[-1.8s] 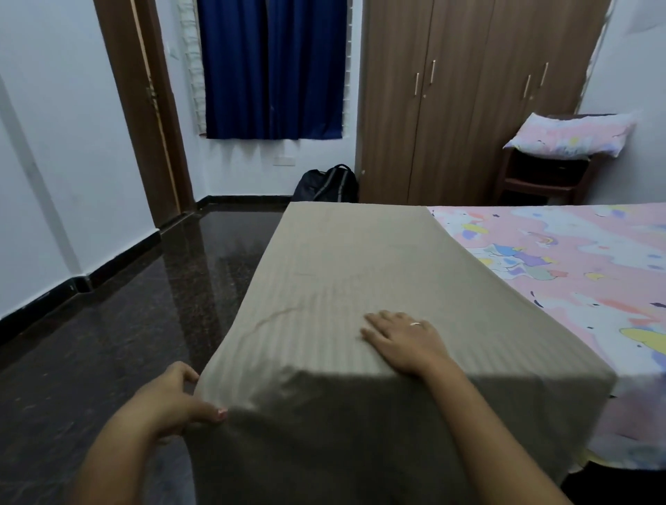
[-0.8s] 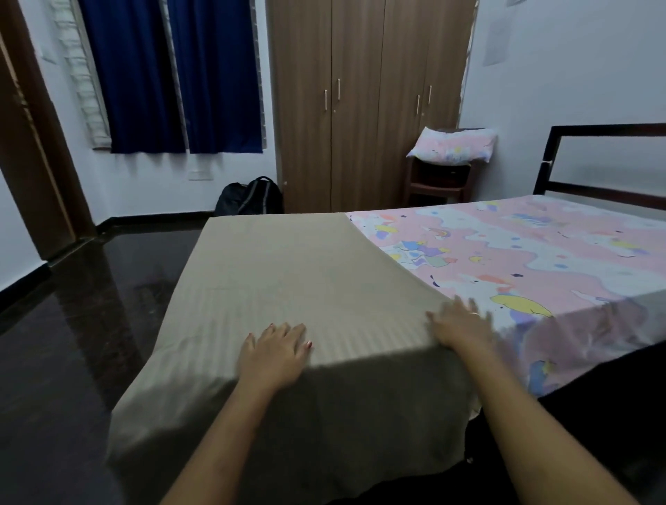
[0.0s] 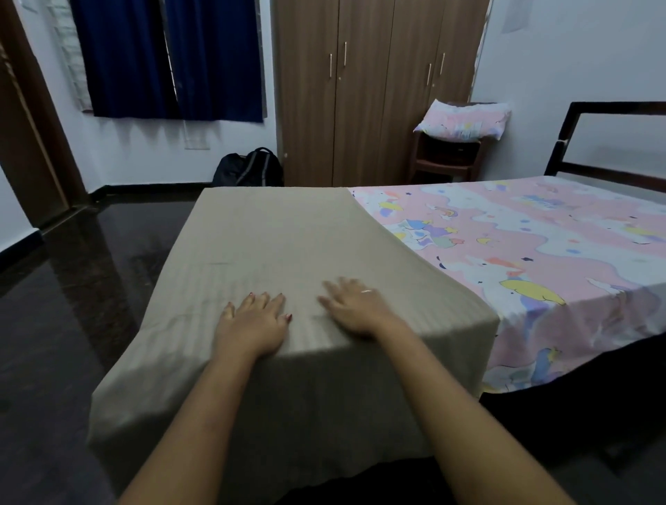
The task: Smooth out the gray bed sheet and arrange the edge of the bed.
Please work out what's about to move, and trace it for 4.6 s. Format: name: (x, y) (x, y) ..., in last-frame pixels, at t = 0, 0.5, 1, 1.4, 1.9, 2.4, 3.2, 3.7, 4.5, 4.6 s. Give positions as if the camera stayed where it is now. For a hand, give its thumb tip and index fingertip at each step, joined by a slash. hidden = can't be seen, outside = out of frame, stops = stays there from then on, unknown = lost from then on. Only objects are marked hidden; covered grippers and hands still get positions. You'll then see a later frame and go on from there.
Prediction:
left hand: (287, 307)/(281, 289) (289, 304)/(278, 287) (255, 300)/(254, 289) (260, 310)/(262, 307) (259, 292)/(256, 283) (262, 295)/(249, 283) (211, 311)/(165, 285) (273, 310)/(258, 294) (301, 318)/(289, 297) (301, 317)/(289, 297)
right hand: (322, 296)/(327, 281) (415, 289)/(424, 286) (280, 300)/(281, 288) (430, 286)/(447, 280) (324, 285)/(325, 274) (278, 285)/(288, 272) (265, 293)/(276, 287) (381, 298)/(382, 290) (437, 298)/(436, 288) (442, 294)/(447, 291)

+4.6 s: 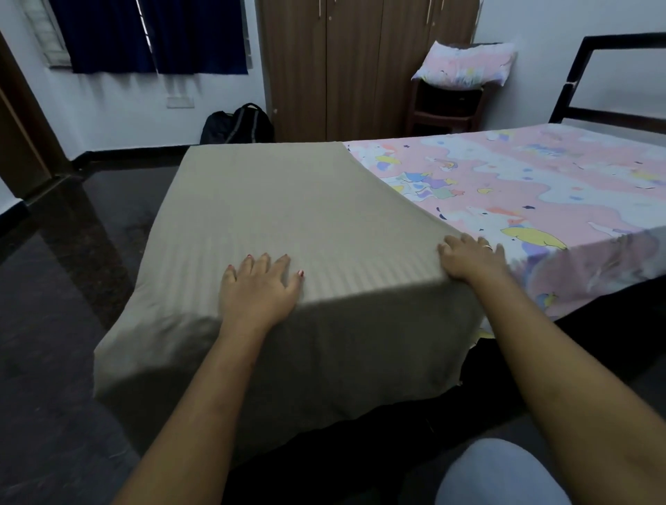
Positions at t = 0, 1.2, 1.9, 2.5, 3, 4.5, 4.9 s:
gray striped bed sheet: (286, 242) (273, 243) (292, 243) (333, 234) stops
left hand: (298, 270)/(285, 251) (302, 267)/(289, 249) (482, 278)/(468, 236) (481, 280)/(492, 236) (482, 280)/(519, 239) (521, 282)/(540, 240) (536, 264)/(538, 243)
right hand: (442, 244)/(446, 241) (452, 259)/(457, 244) (522, 299)/(524, 306) (536, 307)/(532, 316) (559, 295)/(552, 302) (598, 286)/(594, 291) (624, 244)/(621, 242)

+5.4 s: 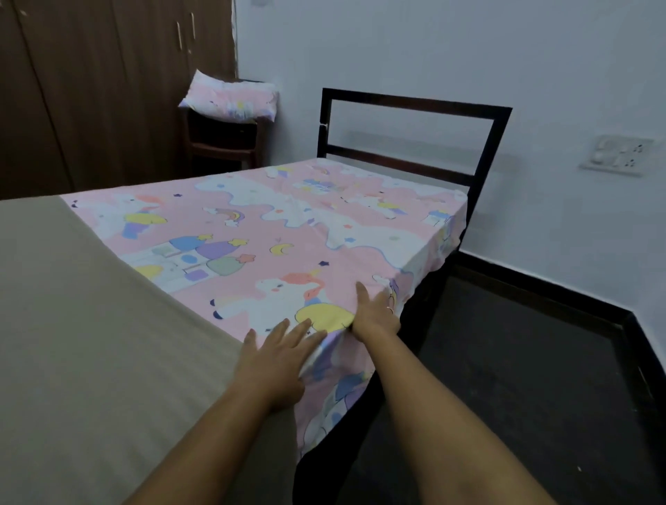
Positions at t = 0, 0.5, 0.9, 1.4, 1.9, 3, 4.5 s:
left hand: (296, 370)/(323, 322) (413, 387)/(401, 354) outside/(536, 223) outside/(586, 276) (622, 207)/(566, 230) (403, 250)/(377, 260) (382, 263)/(370, 250)
right hand: (354, 308)/(359, 280) (448, 320)/(406, 286) outside/(580, 193) outside/(646, 211) (665, 175)/(594, 186) (439, 257)/(427, 258) (401, 278)/(406, 284)

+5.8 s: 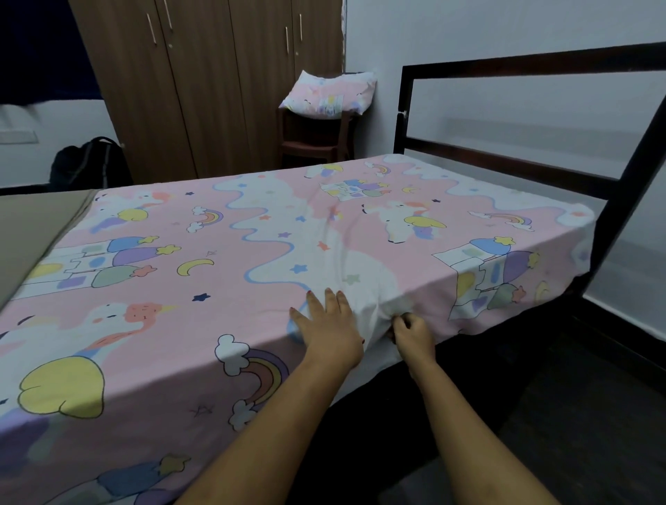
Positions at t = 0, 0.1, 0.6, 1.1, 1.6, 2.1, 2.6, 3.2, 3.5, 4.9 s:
left hand: (358, 331)/(335, 286) (364, 328)/(340, 285) (388, 327)/(381, 288) (409, 301)/(402, 270) (424, 286)/(415, 264) (443, 283)/(442, 261) (454, 280)/(454, 256) (456, 281)/(457, 256) (459, 281)/(462, 255) (469, 277)/(469, 250)
right hand: (395, 319)/(394, 334) (402, 326)/(404, 344) (429, 326)/(424, 331) (445, 285)/(445, 291) (463, 304)/(467, 303) (479, 293)/(477, 302) (476, 290)/(468, 293) (498, 299)/(500, 307) (502, 281)/(507, 284) (518, 271)/(510, 273)

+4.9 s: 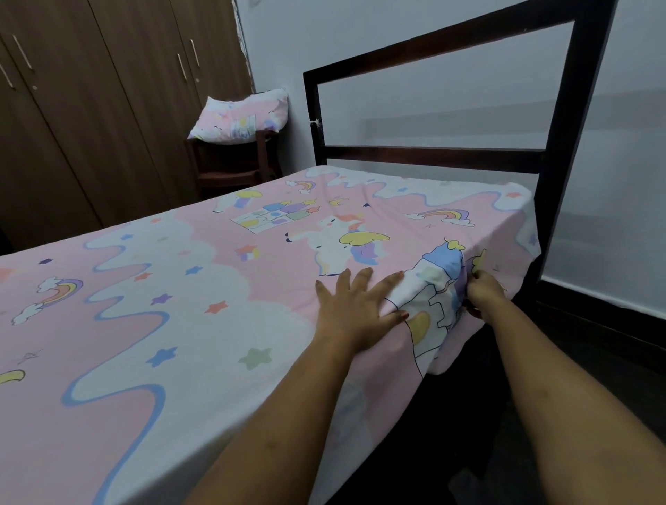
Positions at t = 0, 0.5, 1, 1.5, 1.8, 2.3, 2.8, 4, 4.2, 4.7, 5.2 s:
pink unicorn-print bed sheet: (213, 312) (213, 312) (213, 312) (213, 312) (213, 312) (213, 312) (213, 312) (344, 225) (344, 228) (348, 232) (348, 234)
left hand: (406, 307)/(399, 268) (406, 306)/(401, 268) (404, 303)/(395, 273) (432, 264)/(421, 251) (454, 237)/(444, 228) (453, 226)/(440, 210) (451, 221)/(443, 212) (484, 208)/(474, 200) stops
right hand: (467, 276)/(459, 281) (483, 289)/(480, 290) (501, 314)/(510, 319) (532, 267)/(531, 271) (514, 285)/(504, 280) (517, 224)/(515, 240) (529, 208)/(534, 206) (540, 233)/(541, 237) (526, 257)/(539, 257) (522, 270)/(521, 272) (523, 263)/(528, 267)

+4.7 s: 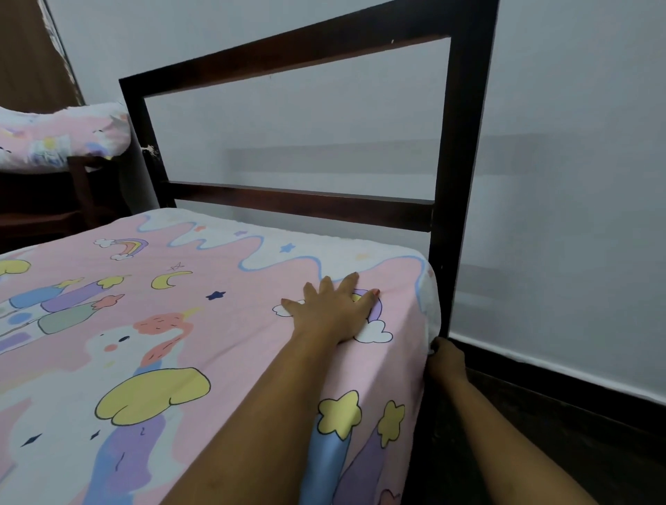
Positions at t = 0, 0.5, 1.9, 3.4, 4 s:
pink unicorn-print bed sheet: (151, 354) (155, 354) (156, 355) outside outside
left hand: (373, 289)/(354, 273) (373, 289)/(359, 277) (373, 286)/(359, 271) (235, 430)/(234, 378) (128, 473)/(133, 417)
right hand: (427, 358)/(427, 361) (427, 344)/(432, 348) (417, 357)/(417, 337) (371, 273)/(384, 254) (299, 303)/(299, 287)

